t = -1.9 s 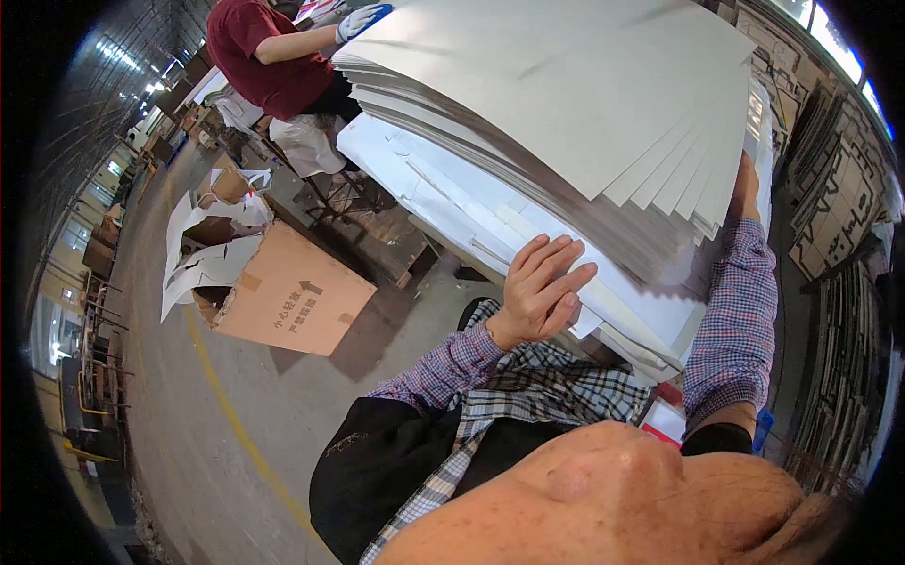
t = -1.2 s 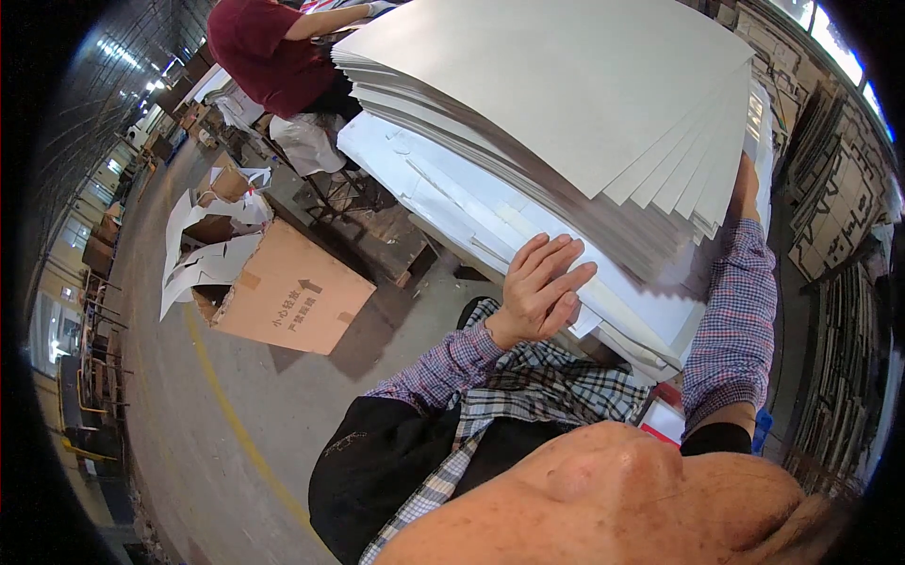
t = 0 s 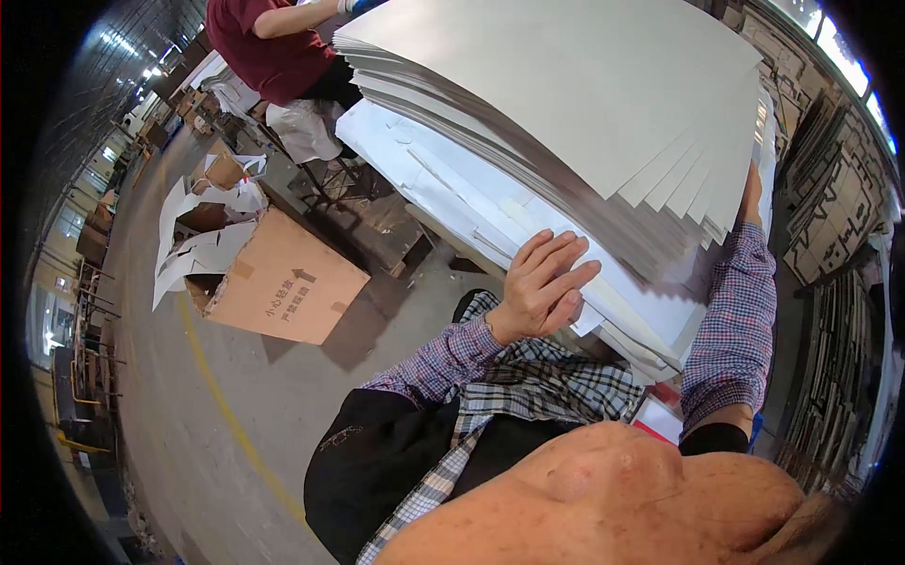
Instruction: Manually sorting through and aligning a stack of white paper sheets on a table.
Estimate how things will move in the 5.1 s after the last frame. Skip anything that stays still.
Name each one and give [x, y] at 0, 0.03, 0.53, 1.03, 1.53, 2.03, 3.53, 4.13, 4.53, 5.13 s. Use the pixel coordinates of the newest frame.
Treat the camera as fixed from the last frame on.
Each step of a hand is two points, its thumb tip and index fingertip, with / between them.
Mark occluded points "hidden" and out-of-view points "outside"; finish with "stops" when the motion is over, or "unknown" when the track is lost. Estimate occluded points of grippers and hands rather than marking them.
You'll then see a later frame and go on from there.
stack of white paper sheets: [580, 90] [580, 90] [580, 90] [580, 90] [587, 82] [598, 77] [619, 74] [647, 78] [619, 81] [619, 81]
left hand: [573, 290]/[594, 264] [575, 290]/[596, 264] [569, 283]/[587, 259] [592, 190]/[638, 184] [607, 189]/[625, 173] [627, 196]/[647, 190] [642, 201]/[654, 195] [641, 188]/[657, 156] [650, 151]/[658, 109] [702, 271]/[697, 273]

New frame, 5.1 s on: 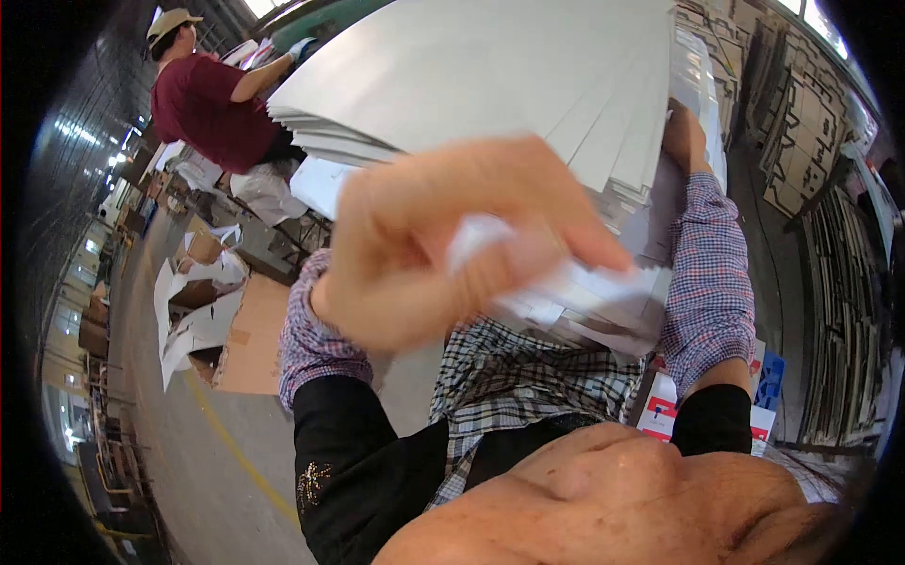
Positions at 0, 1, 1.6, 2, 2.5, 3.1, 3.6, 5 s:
stack of white paper sheets: [488, 71] [488, 71] [488, 71] [500, 73] [518, 79] [516, 64] [524, 69] [508, 83]
left hand: [554, 250]/[592, 248] [509, 546]/[600, 519] [504, 222]/[534, 203] [540, 189]/[577, 172] [552, 179]/[574, 160] [627, 168]/[655, 156] [579, 189]/[610, 164] [576, 209]/[603, 163]
right hand: [657, 111]/[657, 108] [661, 110]/[660, 106] [657, 109]/[657, 106] [655, 112]/[654, 109] [656, 112]/[655, 108] [653, 112]/[653, 107] [651, 111]/[655, 110] [607, 215]/[618, 174]

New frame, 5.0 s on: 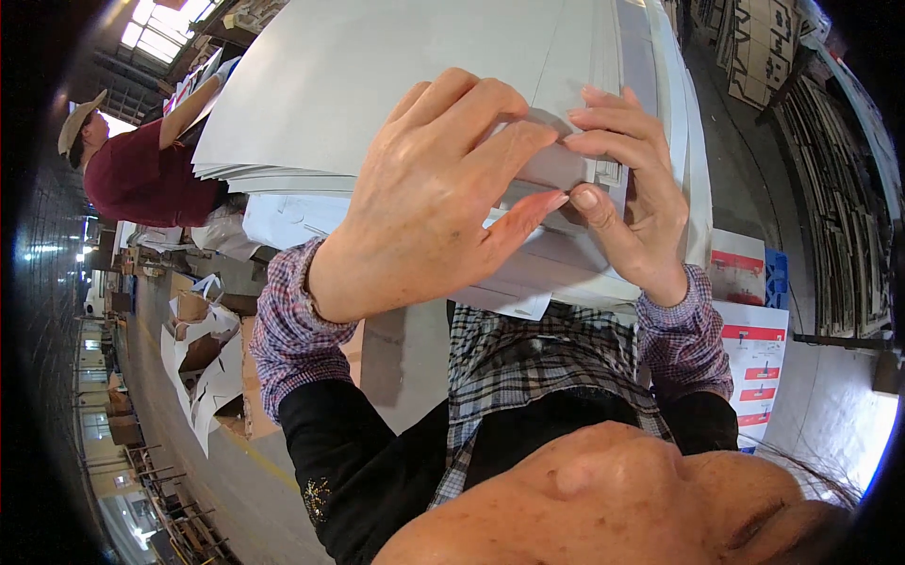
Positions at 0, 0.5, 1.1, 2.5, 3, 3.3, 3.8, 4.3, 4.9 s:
left hand: [530, 193]/[548, 137] [515, 158]/[539, 126] [517, 188]/[531, 151] [485, 167]/[507, 149] [524, 180]/[546, 142] [527, 142]/[546, 125] [501, 166]/[513, 155] [524, 188]/[556, 147] [539, 151]/[558, 128]
right hand: [567, 190]/[569, 141] [547, 196]/[552, 156] [568, 185]/[557, 148] [561, 185]/[559, 149] [556, 191]/[567, 138] [544, 195]/[554, 148] [552, 188]/[557, 150] [556, 189]/[572, 135] [543, 193]/[554, 153]

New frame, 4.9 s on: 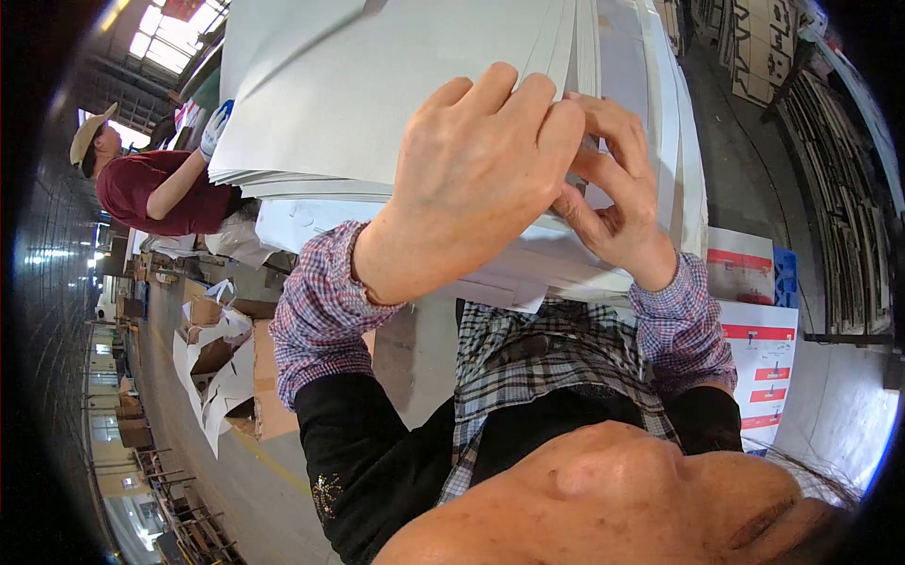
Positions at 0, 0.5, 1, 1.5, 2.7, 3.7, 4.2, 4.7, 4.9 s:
stack of white paper sheets: [410, 78] [412, 83] [408, 81] [410, 74] [408, 73] [428, 66] [414, 71] [418, 69] [413, 75]
left hand: [528, 147]/[544, 125] [515, 179]/[518, 157] [514, 154]/[532, 136] [495, 173]/[491, 168] [514, 135]/[519, 130] [555, 128]/[591, 96] [566, 161]/[597, 128] [558, 158]/[553, 155] [553, 172]/[546, 160]
right hand: [536, 189]/[543, 150] [580, 165]/[563, 142] [551, 172]/[556, 135] [542, 170]/[547, 133] [564, 160]/[565, 120] [636, 133]/[624, 129] [610, 136]/[611, 138] [612, 139]/[615, 143] [612, 136]/[613, 135]

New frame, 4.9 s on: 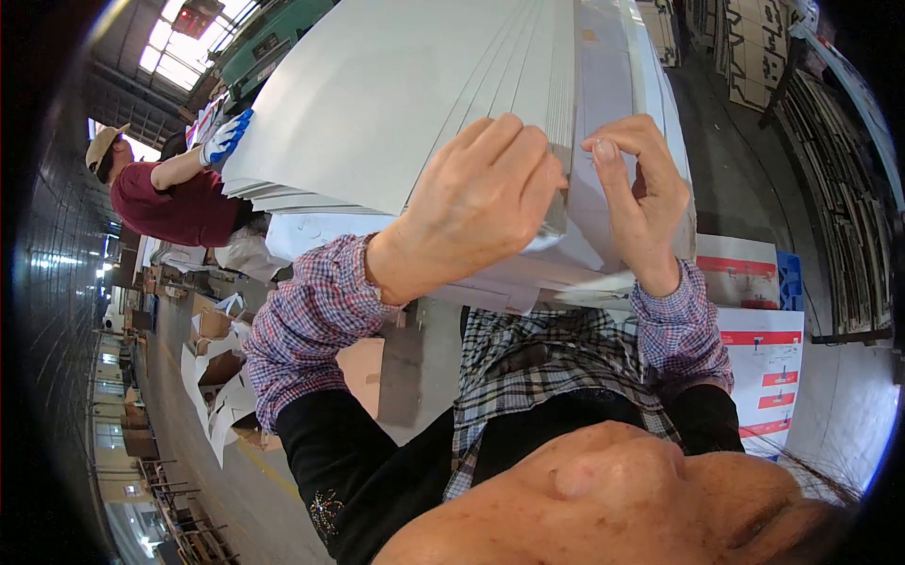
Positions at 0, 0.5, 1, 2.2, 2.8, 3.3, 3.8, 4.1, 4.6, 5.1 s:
stack of white paper sheets: [404, 96] [402, 99] [403, 102] [397, 93] [393, 93] [388, 93] [381, 98] [379, 98] [388, 102] [401, 101]
left hand: [537, 181]/[528, 168] [468, 187]/[478, 156] [508, 185]/[508, 151] [487, 185]/[491, 167] [529, 198]/[503, 167] [514, 202]/[500, 161] [433, 195]/[442, 172] [435, 195]/[418, 181] [495, 201]/[501, 164] [515, 193]/[516, 158]
right hand: [593, 143]/[594, 142] [557, 173]/[544, 141] [557, 178]/[550, 138] [543, 176]/[534, 146] [554, 173]/[536, 142] [554, 174]/[536, 142] [559, 173]/[544, 141] stops

